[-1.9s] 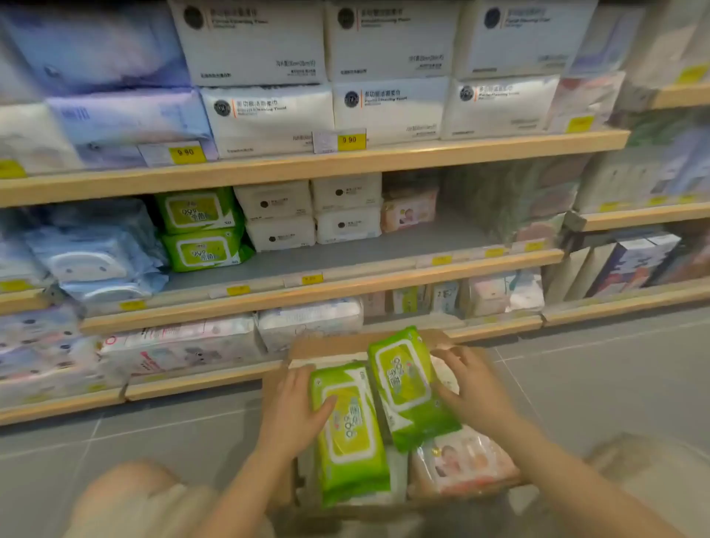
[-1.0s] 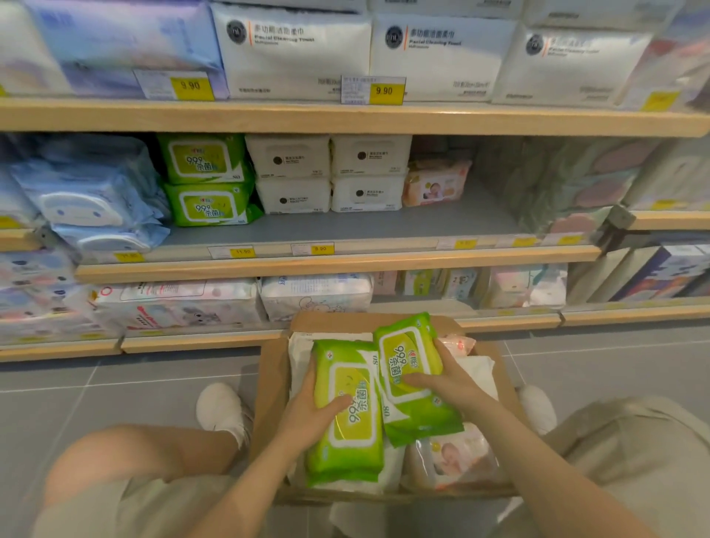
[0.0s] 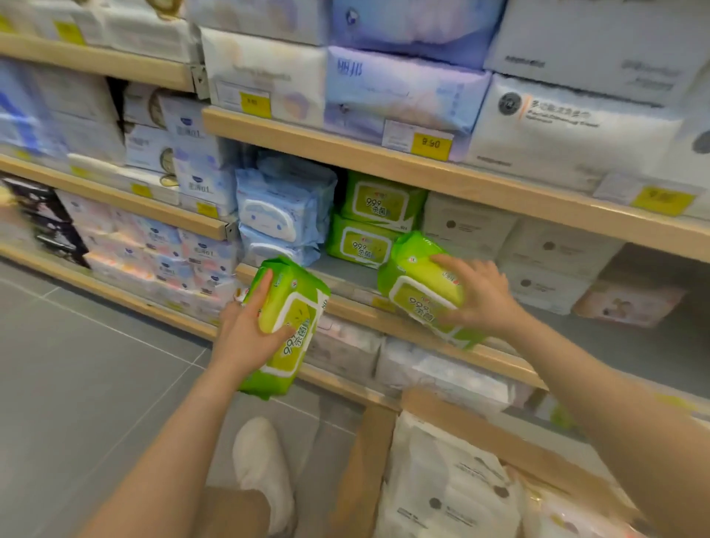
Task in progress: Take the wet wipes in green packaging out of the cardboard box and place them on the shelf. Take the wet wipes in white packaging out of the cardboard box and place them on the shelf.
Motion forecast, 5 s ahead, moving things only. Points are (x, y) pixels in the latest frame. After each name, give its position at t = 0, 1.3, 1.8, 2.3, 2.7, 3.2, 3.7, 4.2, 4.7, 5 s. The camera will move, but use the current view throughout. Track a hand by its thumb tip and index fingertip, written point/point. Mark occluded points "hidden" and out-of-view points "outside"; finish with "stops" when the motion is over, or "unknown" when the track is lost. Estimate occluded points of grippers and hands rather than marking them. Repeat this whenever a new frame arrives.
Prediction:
green wet wipes pack: (429, 288) (336, 262) (341, 270) stops
green wet wipes pack: (282, 328) (275, 331) (329, 344) (352, 315) (379, 235) (358, 225) stops
left hand: (295, 323)/(266, 267) (291, 335)/(274, 277) (331, 351)/(303, 276) (331, 311)/(323, 300) (287, 207)/(283, 187) (290, 233)/(293, 196) (316, 268)/(299, 235) (442, 488)/(445, 436) outside outside
right hand: (437, 318)/(433, 258) (333, 278)/(330, 240) (346, 353)/(357, 303) (363, 330)/(374, 304) (382, 251)/(409, 224) (367, 243)/(390, 238) (398, 277)/(430, 242) (515, 500)/(545, 429) outside outside

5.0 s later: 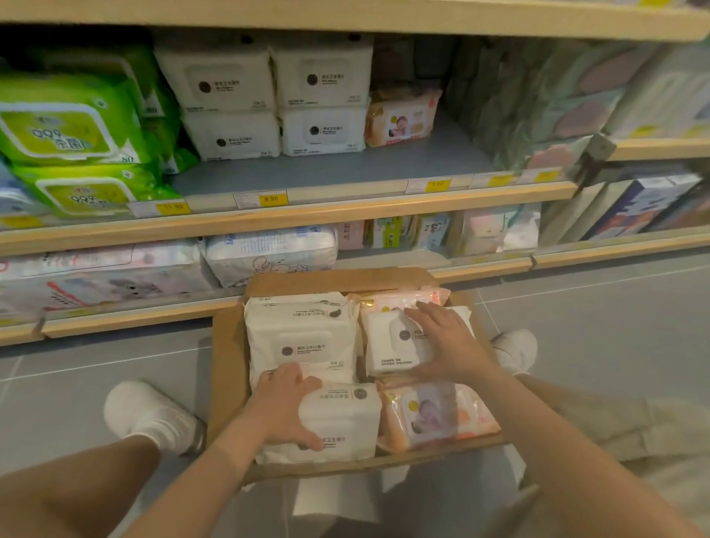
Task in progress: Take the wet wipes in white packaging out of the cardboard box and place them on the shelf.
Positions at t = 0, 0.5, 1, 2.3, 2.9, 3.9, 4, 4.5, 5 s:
white wet wipes pack: (417, 339) (420, 346) (421, 346) (228, 139) (235, 157) (231, 146) stops
white wet wipes pack: (321, 422) (322, 424) (322, 420) (122, 259) (136, 256) (205, 267) (221, 268) (335, 166) (332, 131)
left hand: (323, 444)/(322, 379) (324, 450)/(321, 382) (323, 445)/(319, 382) (113, 289)/(89, 243) (130, 278)/(103, 232) (204, 283)/(189, 233) (219, 285)/(208, 233) (220, 189)/(214, 181) (274, 201)/(256, 206)
right hand: (406, 372)/(408, 307) (404, 384)/(408, 309) (402, 385)/(407, 315) (232, 169)/(223, 119) (259, 189)/(240, 150) (224, 286)/(197, 223) (235, 288)/(218, 236) (348, 183)/(348, 139) (339, 142)/(339, 88)

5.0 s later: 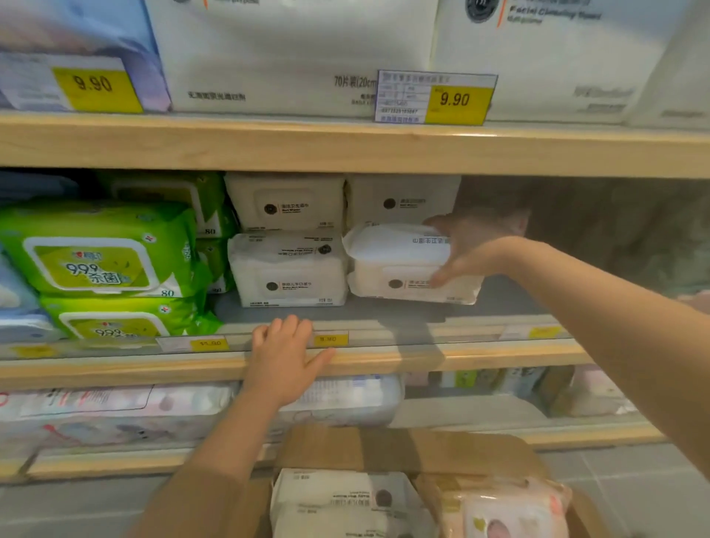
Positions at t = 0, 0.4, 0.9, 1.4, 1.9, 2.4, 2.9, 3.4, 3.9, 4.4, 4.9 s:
white wet wipes pack: (413, 264) (400, 283) (402, 268) stops
white wet wipes pack: (353, 524) (353, 524) (353, 524) (353, 524) (353, 524) outside outside outside outside outside outside
white wet wipes pack: (344, 490) (344, 490) (344, 490) (344, 490) (344, 490) (344, 490) (344, 490) (344, 490) outside (345, 520) (374, 472)
left hand: (333, 348)/(309, 347) (334, 348)/(310, 347) (324, 340)/(307, 345) (327, 341)/(314, 324) outside/(282, 522) outside/(275, 536) outside outside outside outside outside/(155, 521)
right hand: (425, 284)/(424, 217) (421, 293)/(410, 245) (387, 283)/(378, 244) (385, 294)/(382, 248) outside/(396, 514) outside/(342, 498) outside outside outside/(346, 509) outside/(331, 488) (377, 531)/(375, 419)

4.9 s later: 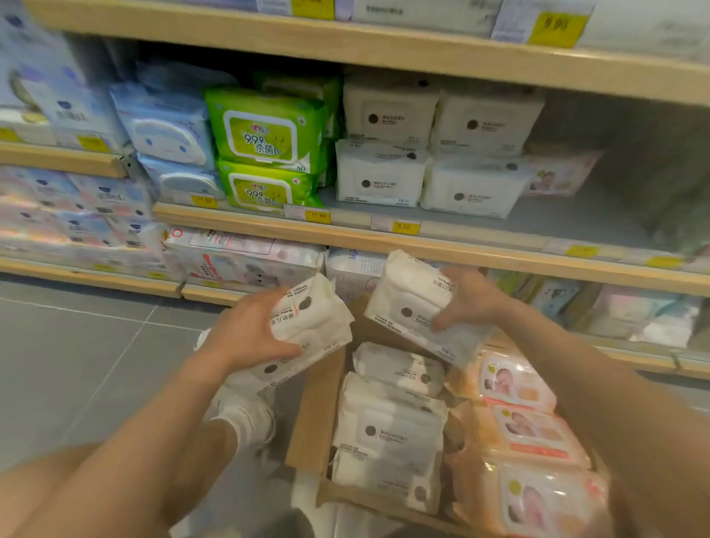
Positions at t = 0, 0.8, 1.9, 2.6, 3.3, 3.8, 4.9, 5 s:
white wet wipes pack: (286, 335) (265, 254) (356, 285) (463, 275) (504, 309) (503, 188) (476, 201) (478, 202)
white wet wipes pack: (427, 311) (376, 174) (372, 191) stops
left hand: (305, 354)/(299, 294) (284, 260)/(272, 201) (371, 295)/(371, 234) (441, 239)/(425, 238) (502, 264)/(484, 253) (419, 191)/(411, 163) (428, 194)/(413, 153) (427, 194)/(414, 152)
right hand: (429, 329)/(435, 276) (379, 193)/(373, 138) (375, 290)/(383, 233) (509, 277)/(502, 259) (488, 302)/(486, 253) (482, 199)/(489, 138) (453, 217)/(474, 161) (453, 217)/(475, 161)

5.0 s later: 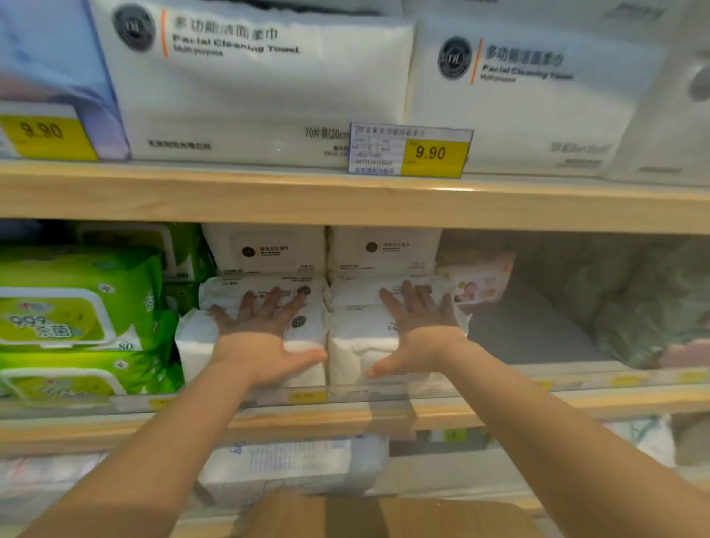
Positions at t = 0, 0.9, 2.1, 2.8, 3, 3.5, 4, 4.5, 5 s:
white wet wipes pack: (397, 342) (397, 367) stops
white wet wipes pack: outside outside outside outside outside outside outside (376, 420) (248, 298)
left hand: (326, 349)/(304, 288) outside outside outside outside outside outside outside/(85, 465) outside/(51, 431)
right hand: (369, 372)/(383, 288) outside outside outside outside outside outside/(556, 523) (363, 468)/(368, 345) (254, 314)/(234, 253)

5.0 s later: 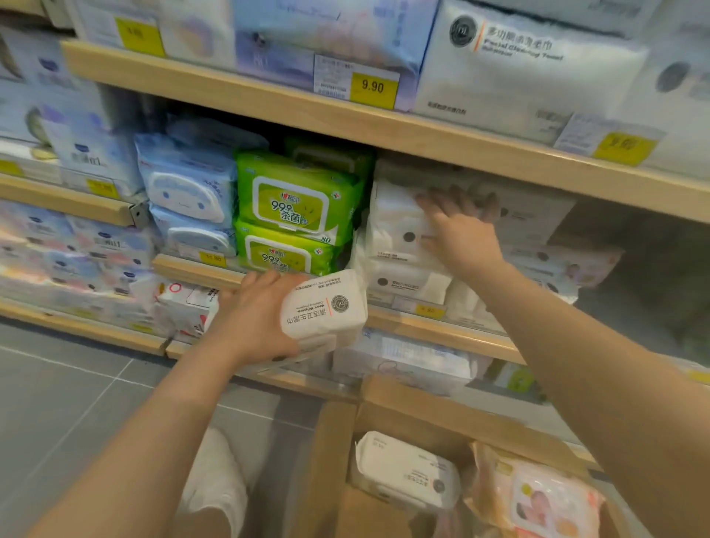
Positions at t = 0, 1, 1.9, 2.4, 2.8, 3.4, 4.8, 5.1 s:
white wet wipes pack: (425, 225) (421, 202) stops
white wet wipes pack: (294, 319) (312, 313) (521, 351) (579, 276) (562, 253) (553, 244) stops
left hand: (307, 350)/(311, 274) (315, 344)/(324, 274) (473, 339)/(418, 251) (514, 294)/(509, 237) (515, 265)/(511, 240) (444, 272)/(445, 247) (404, 476)/(383, 422) outside/(365, 509)
right hand: (424, 239)/(421, 191) (407, 226)/(405, 187) (528, 380)/(563, 327) (588, 298)/(615, 260) (570, 265)/(602, 258) (523, 264)/(536, 219) (532, 475)/(531, 424) outside

